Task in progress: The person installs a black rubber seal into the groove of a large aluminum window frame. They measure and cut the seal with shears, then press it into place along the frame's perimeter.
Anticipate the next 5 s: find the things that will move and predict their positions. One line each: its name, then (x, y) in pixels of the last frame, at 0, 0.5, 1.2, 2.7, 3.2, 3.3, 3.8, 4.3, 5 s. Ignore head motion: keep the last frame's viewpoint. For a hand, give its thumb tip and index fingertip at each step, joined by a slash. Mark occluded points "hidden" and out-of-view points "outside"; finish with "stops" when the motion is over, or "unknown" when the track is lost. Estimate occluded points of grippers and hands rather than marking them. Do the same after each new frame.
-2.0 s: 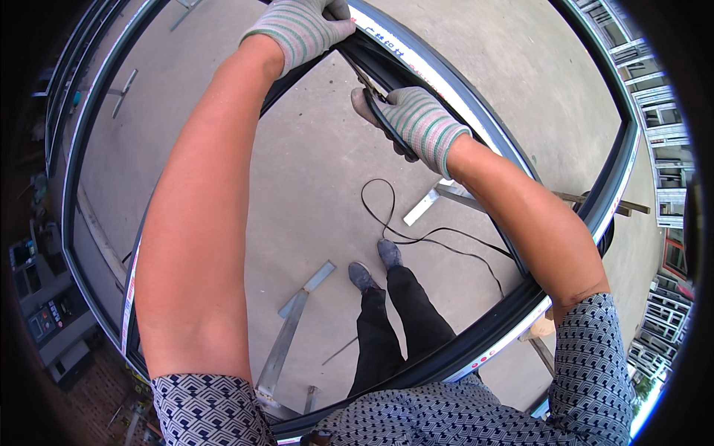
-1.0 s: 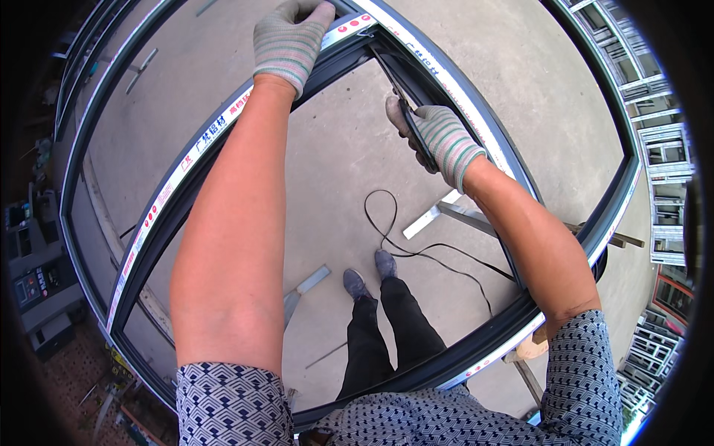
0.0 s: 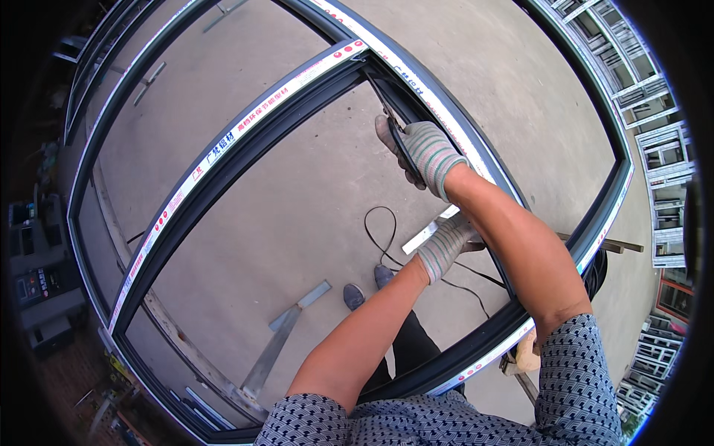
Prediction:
large black-handled shears: (395, 125) (401, 137) (467, 124) (400, 126) (399, 126) (400, 125) (396, 125) (508, 94) (491, 96)
thin black rubber strip: (393, 256) (391, 257) (408, 263) stops
left hand: (481, 217)/(483, 208) (466, 211)/(469, 210) (356, 91)/(367, 102) (357, 77)/(363, 85) (357, 77)/(363, 86) (357, 77)/(364, 85) (357, 77)/(363, 86) (357, 77)/(364, 89) (351, 83)/(361, 93)
right hand: (374, 122)/(402, 162) (390, 149)/(414, 173) (447, 137)/(452, 162) (386, 131)/(407, 166) (384, 127)/(407, 161) (385, 126)/(407, 161) (381, 124)/(405, 164) (482, 94)/(481, 120) (474, 101)/(486, 114)

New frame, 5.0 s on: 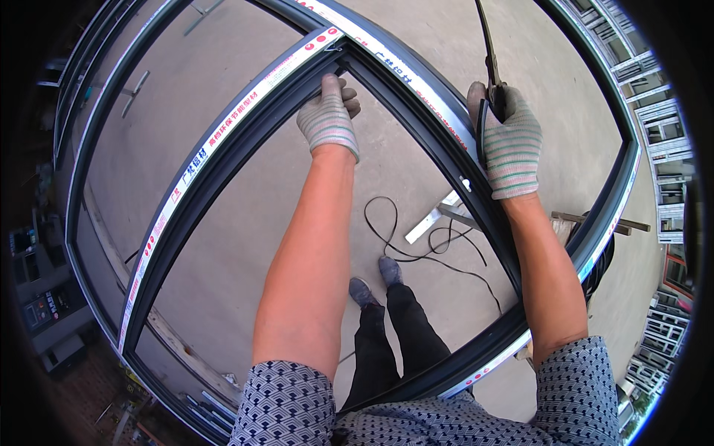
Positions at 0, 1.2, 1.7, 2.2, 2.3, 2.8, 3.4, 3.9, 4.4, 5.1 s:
large black-handled shears: (492, 80) (486, 75) (488, 74) (484, 74) (487, 73) (465, 93) (645, 271) (553, 346) (582, 327) (599, 323)
left hand: (332, 75)/(345, 85) (341, 65)/(344, 74) (335, 69)/(344, 78) (291, 102)/(299, 110) (277, 114)/(286, 122) (327, 269)/(336, 272) (426, 374)/(422, 353) (431, 371)/(431, 351) (417, 337)/(397, 327) (477, 348)/(482, 338)
right hand: (473, 87)/(487, 101) (469, 85)/(484, 103) (470, 84)/(485, 105) (467, 86)/(481, 101) (469, 84)/(481, 101) (464, 81)/(472, 93) (637, 270)/(627, 260) (546, 347)/(544, 348) (573, 336)/(576, 335) (588, 324)/(586, 327)

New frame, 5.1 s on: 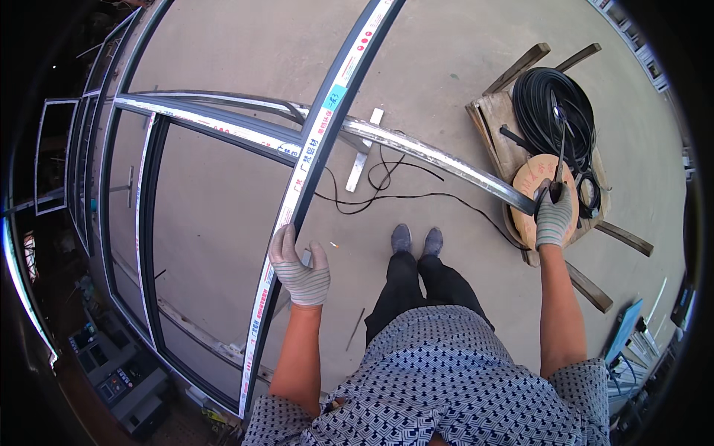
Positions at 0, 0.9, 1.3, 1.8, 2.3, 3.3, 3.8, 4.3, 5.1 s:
large black-handled shears: (559, 173) (502, 150) (490, 142) (553, 239) (512, 272) (485, 262) (485, 261) (477, 264) (476, 266)
thin black rubber strip: (377, 190) (377, 190) (377, 190) (377, 190) (377, 190) (396, 164) (394, 175) (400, 177) (410, 181)
left hand: (311, 240)/(290, 225) (368, 226)/(365, 228) (398, 222)/(394, 224) (474, 255)/(470, 256) (483, 231)/(477, 230) (423, 176)/(422, 171) (425, 197)/(426, 191) (430, 204)/(428, 200) (447, 220)/(441, 220)
right hand: (541, 181)/(545, 187) (502, 172)/(515, 164) (492, 168)/(500, 164) (549, 252)/(550, 253) (507, 275)/(508, 277) (484, 266)/(486, 267) (484, 265)/(486, 266) (476, 270)/(477, 272) (474, 272)/(475, 273)

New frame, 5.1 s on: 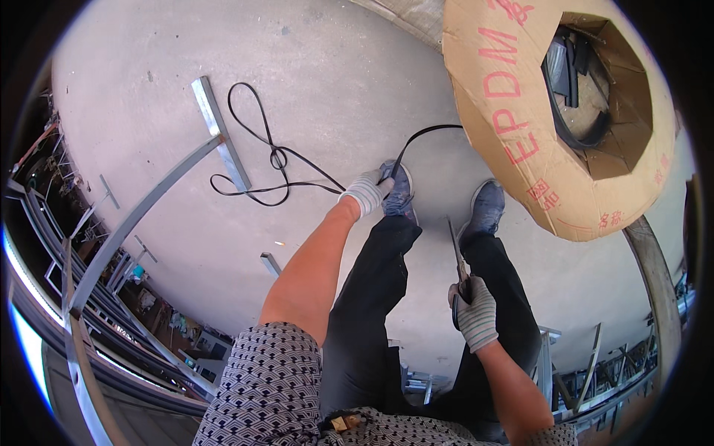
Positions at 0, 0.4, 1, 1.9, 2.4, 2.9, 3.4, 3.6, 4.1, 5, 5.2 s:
large black-handled shears: (462, 271) (490, 322) outside hidden hidden hidden hidden hidden hidden hidden hidden
thin black rubber strip: (279, 162) (322, 254) hidden hidden hidden hidden hidden (600, 68) (559, 74) (550, 129) (550, 129)
left hand: (391, 182)/(384, 180) (496, 341)/(484, 343) unknown
right hand: (454, 289)/(461, 286) (458, 356)/(468, 343) outside unknown

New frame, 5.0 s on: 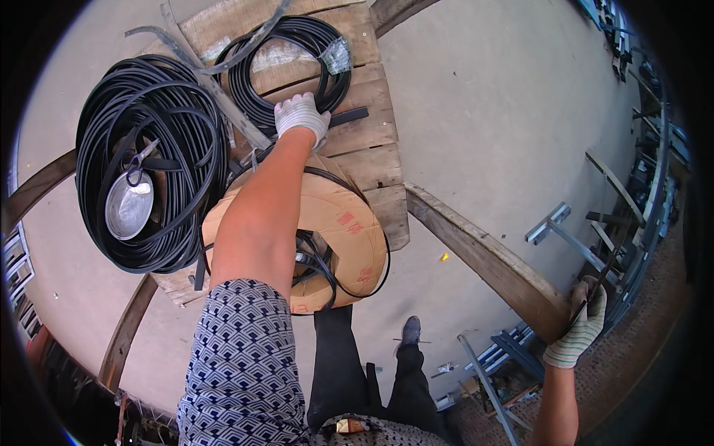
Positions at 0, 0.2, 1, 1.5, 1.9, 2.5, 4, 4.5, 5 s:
large black-handled shears: (599, 279) (601, 279) (592, 271) (587, 256) (588, 262) (573, 269) outside outside outside
small coil of wide black rubber seal: (288, 74) (290, 75) (327, 73) hidden hidden outside outside outside outside
left hand: (326, 113)/(309, 99) (329, 114)/(311, 102) (352, 64)/(345, 69) outside/(442, 296) outside outside outside outside outside
right hand: (581, 291)/(589, 277) (584, 295)/(592, 279) (574, 281)/(583, 270) (559, 253)/(569, 242) (556, 241)/(560, 231) (547, 260)/(561, 231) outside outside outside

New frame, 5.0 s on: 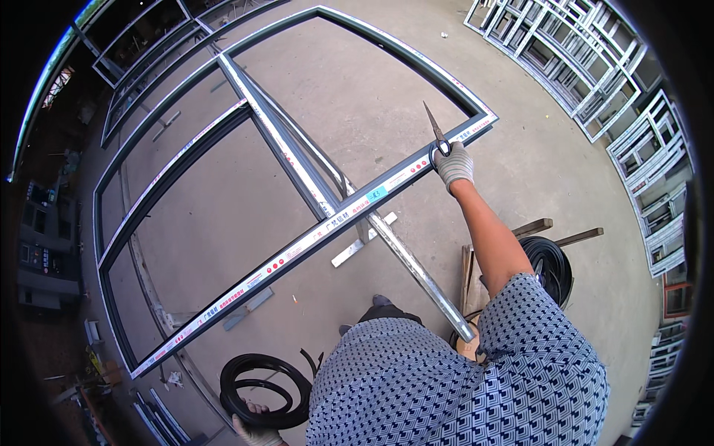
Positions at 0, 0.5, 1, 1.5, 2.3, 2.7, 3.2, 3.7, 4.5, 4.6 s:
large black-handled shears: (440, 136) (491, 109) (484, 105) (463, 130) stops
small coil of wide black rubber seal: (266, 391) (277, 396) (279, 387) (240, 375) (217, 373) (206, 367) (188, 354) (149, 255) (320, 51) (315, 63)
left hand: (234, 412)/(241, 398) (240, 421)/(249, 408) (243, 414)/(252, 398) (220, 386)/(232, 371) (197, 373)/(204, 359) (182, 379)/(193, 362) (166, 397)/(181, 378) (172, 399)/(164, 390) (132, 397)/(134, 394) (129, 388)/(133, 388)
right hand: (444, 151)/(456, 152) (483, 115)/(492, 121) (476, 113)/(489, 115) (301, 303)/(293, 288) (229, 384)/(232, 373) (211, 372)/(215, 365) (190, 345)/(202, 337) (238, 78)/(239, 90) (332, 46)/(342, 53) (321, 69)/(332, 72)

